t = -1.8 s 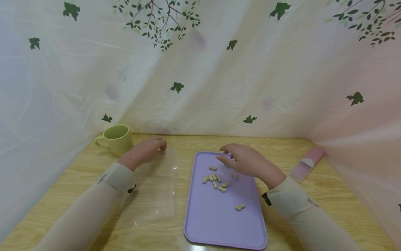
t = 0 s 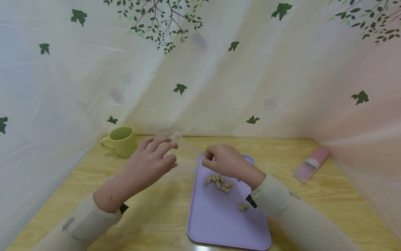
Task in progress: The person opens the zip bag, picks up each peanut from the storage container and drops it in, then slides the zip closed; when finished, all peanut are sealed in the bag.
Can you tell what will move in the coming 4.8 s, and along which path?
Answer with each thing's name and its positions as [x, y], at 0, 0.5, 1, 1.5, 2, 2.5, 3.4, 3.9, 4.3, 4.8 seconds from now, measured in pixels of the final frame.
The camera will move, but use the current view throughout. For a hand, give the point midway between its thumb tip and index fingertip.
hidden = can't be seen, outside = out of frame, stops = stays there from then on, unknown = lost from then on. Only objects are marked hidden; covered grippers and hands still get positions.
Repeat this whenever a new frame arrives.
clear zip bag: [172, 166] [171, 167] [173, 172] stops
peanut in shell: [230, 165] [230, 165] [230, 165] [230, 165] [230, 164] [230, 165] [225, 155] [209, 156] [203, 162] [185, 177]
left hand: [174, 163] [180, 156] [182, 153] [183, 156] [185, 156] stops
right hand: [206, 163] [202, 173] [205, 170] [230, 154] [232, 164] [231, 166] [224, 153] [209, 157] [202, 160] [200, 163]

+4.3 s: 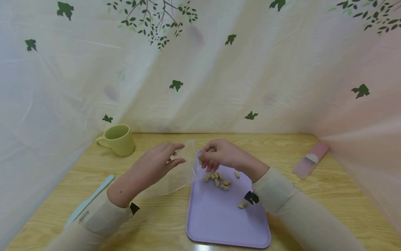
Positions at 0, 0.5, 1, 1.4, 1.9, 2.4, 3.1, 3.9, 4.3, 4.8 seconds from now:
peanut in shell: [200, 161] [182, 177] hidden hidden hidden hidden hidden hidden hidden hidden
peanut in shell: [242, 205] [242, 205] [242, 205] [242, 205] [242, 205] [242, 206] [236, 185] [212, 160] [205, 159] [192, 183]
right hand: [200, 158] [197, 162] [216, 160] [228, 174] [245, 195] [246, 206] [242, 186] [214, 165] [207, 164] [203, 167]

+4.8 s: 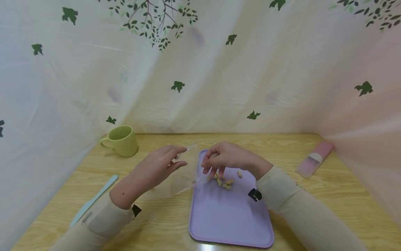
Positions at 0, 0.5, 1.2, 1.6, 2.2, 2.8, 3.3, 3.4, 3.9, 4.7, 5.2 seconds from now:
peanut in shell: [240, 174] [240, 174] [240, 174] [239, 174] [240, 176] [231, 164] [220, 162] [218, 162] [205, 165] hidden hidden
right hand: [204, 166] [216, 154] [239, 168] [238, 172] [239, 175] [231, 162] [219, 159] [217, 159] [205, 162] [202, 157] [210, 144]

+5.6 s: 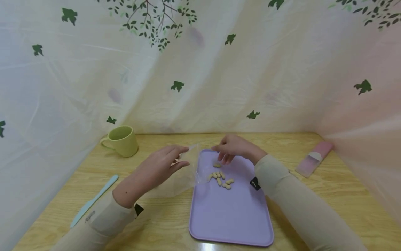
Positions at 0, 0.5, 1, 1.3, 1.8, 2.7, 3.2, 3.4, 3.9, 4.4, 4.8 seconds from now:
peanut in shell: [217, 165] [217, 166] [216, 166] [217, 165] [219, 164] [214, 156] [206, 161] [203, 161] hidden hidden hidden
right hand: [215, 154] [219, 167] [218, 168] [219, 167] [220, 165] [216, 161] [207, 166] [206, 165] [207, 159] [215, 154] [221, 159]

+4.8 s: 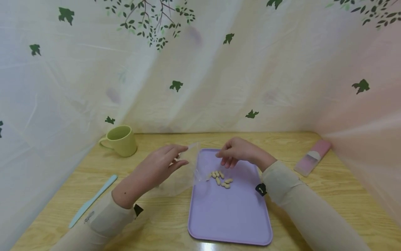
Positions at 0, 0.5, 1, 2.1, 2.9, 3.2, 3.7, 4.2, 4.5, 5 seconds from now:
peanut in shell: [222, 174] [222, 174] [219, 173] [216, 165] [210, 158] [206, 161] [204, 163] hidden hidden hidden
right hand: [220, 159] [222, 172] [222, 176] [218, 164] [209, 156] [205, 157] [203, 159] [204, 158] [207, 154] [228, 172]

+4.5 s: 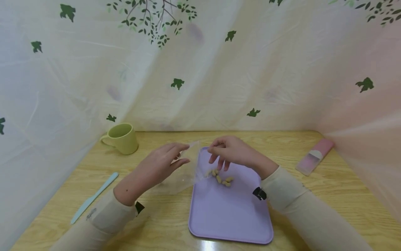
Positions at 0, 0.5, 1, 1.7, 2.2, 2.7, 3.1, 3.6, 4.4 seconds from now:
peanut in shell: [229, 179] [229, 179] [228, 180] [227, 169] [219, 159] [211, 157] [208, 159] hidden hidden
right hand: [208, 152] [230, 171] [232, 180] [230, 171] [222, 163] [213, 160] [210, 161] [209, 163] [219, 158]

